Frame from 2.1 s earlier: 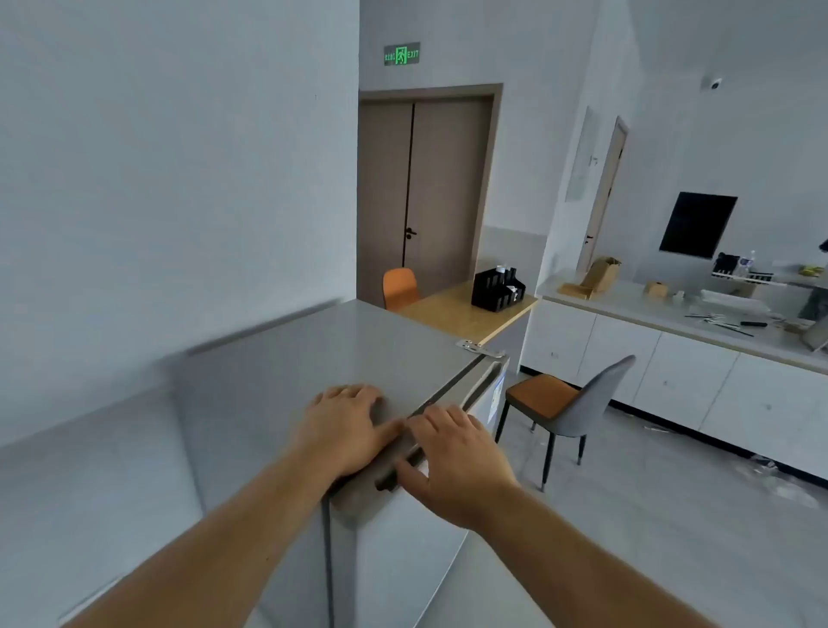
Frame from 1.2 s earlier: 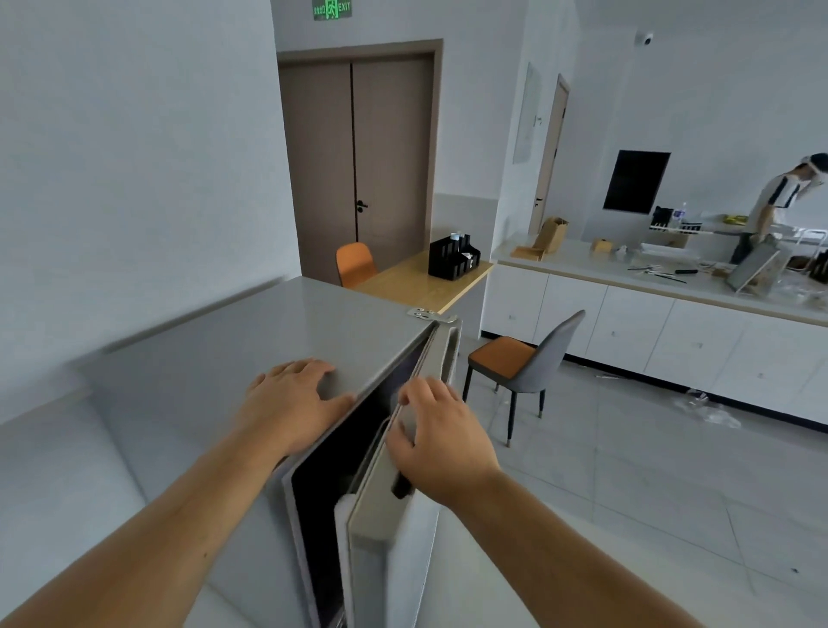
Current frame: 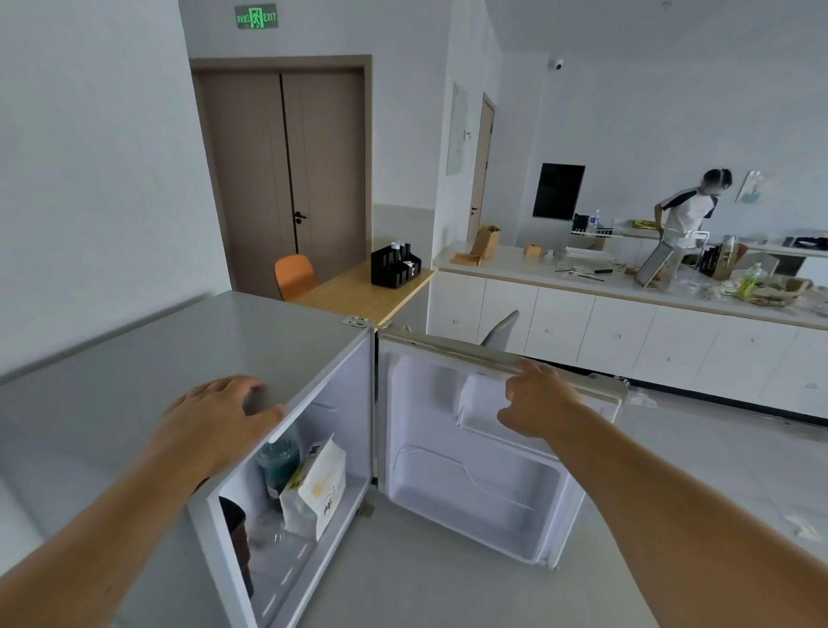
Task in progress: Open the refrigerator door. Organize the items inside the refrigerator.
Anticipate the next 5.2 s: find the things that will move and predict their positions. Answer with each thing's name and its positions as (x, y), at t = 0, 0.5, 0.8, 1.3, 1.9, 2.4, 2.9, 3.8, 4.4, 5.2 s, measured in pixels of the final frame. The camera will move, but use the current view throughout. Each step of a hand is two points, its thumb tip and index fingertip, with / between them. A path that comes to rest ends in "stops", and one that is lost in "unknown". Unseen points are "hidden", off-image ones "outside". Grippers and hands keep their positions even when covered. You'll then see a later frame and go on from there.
white milk carton: (314, 489) (314, 489) (314, 489) (317, 477) (320, 476) (312, 448) (314, 447) stops
small clear plastic cup: (268, 531) (268, 531) (268, 531) (268, 531) (268, 531) (268, 531) (268, 531) (268, 531) (258, 536) (299, 501)
left hand: (281, 402)/(259, 380) (296, 455)/(271, 407) (348, 495)/(324, 472) (322, 497)/(303, 487) (327, 494)/(305, 485) (341, 454)/(319, 457) (271, 474)/(268, 471) (309, 514)/(315, 512) (279, 547)/(284, 536) (297, 508)/(298, 505)
right hand: (505, 412)/(506, 396) (497, 421)/(507, 372) (428, 469)/(421, 433) (325, 478)/(332, 487) (320, 470)/(317, 465) (328, 436)/(321, 426) (273, 461)/(285, 423) (311, 532)/(318, 487) (270, 550)/(272, 512) (304, 506)/(298, 480)

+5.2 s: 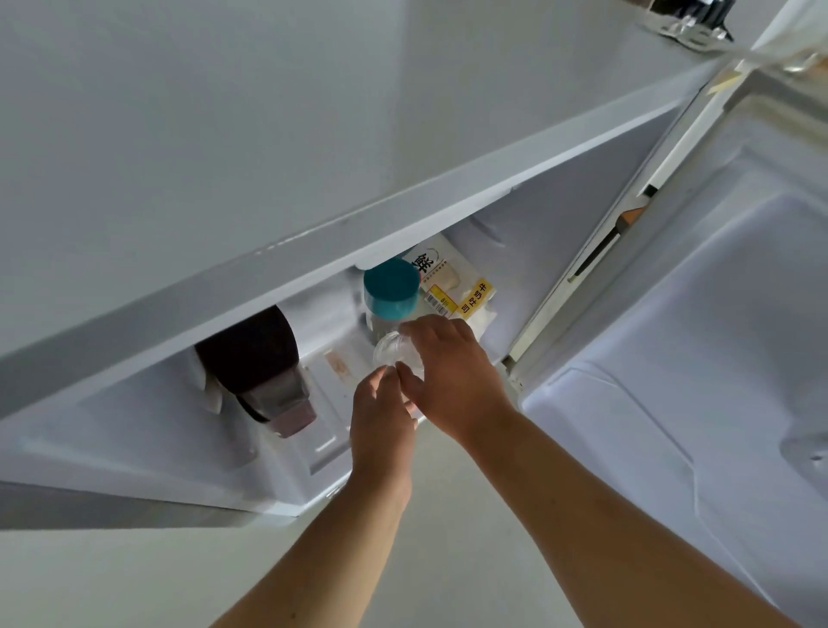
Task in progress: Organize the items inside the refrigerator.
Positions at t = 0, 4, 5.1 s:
small clear plastic cup: (396, 356) hidden (448, 482)
dark brown lidded container: (252, 356) (352, 335) (353, 352)
left hand: (387, 369)/(393, 361) (342, 427)/(325, 418) (422, 424)/(409, 429)
right hand: (399, 369)/(404, 329) (362, 386)/(354, 369) (455, 411)/(458, 454)

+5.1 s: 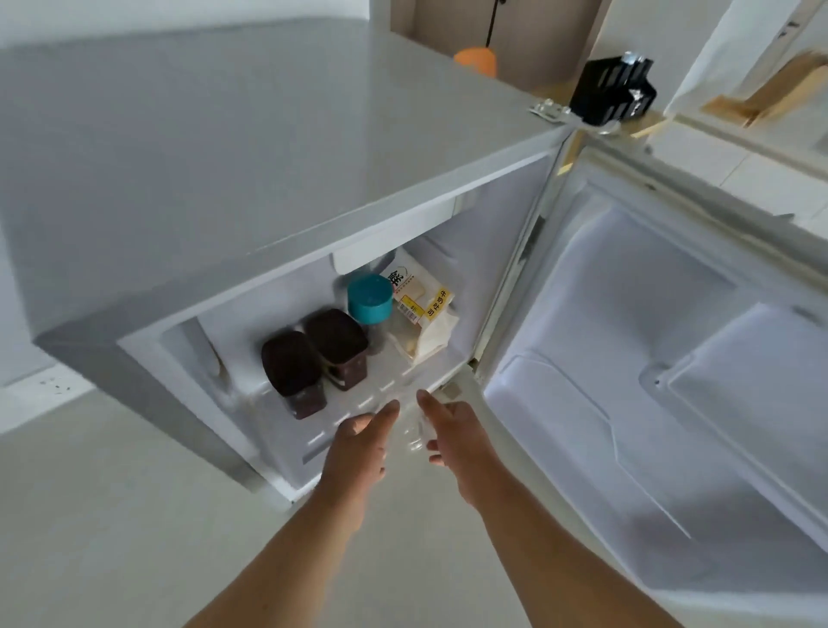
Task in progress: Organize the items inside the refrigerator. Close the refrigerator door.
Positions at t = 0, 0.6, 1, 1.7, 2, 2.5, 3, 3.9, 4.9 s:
gray refrigerator door: (660, 375) (660, 375) (660, 375) (660, 375) (660, 375) (660, 375) (660, 375) (625, 391) (575, 391)
small clear plastic cup: (409, 425) outside outside (205, 540) (215, 541) hidden hidden hidden hidden
left hand: (392, 398)/(384, 410) (405, 626)/outside outside (190, 522)/(190, 527) (205, 527)/(200, 537) (252, 527)/(253, 542) (468, 377)/(444, 260) (358, 197)/(359, 146) (354, 206)/(352, 147)
right hand: (418, 387)/(426, 428) (439, 601)/(444, 615) (268, 617)/(288, 624) (203, 528)/(234, 530) (216, 527)/(258, 525) (299, 508)/(308, 521) (495, 322)/(521, 274) outside outside/(792, 445)

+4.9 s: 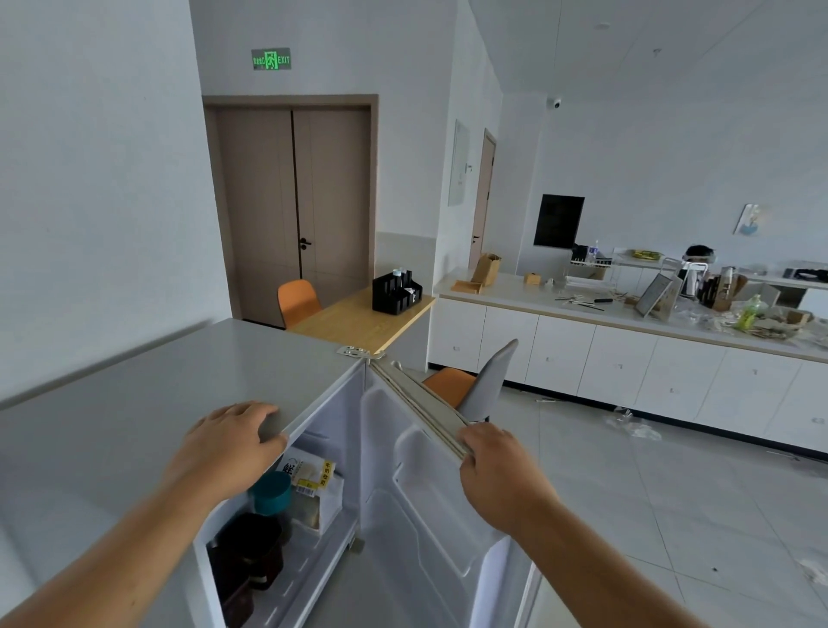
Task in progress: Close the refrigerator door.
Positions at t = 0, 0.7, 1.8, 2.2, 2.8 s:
gray refrigerator door: (440, 499) (370, 515) (330, 548) stops
right hand: (470, 454)/(457, 456) (361, 490)/(359, 484) (253, 478)/(276, 462) stops

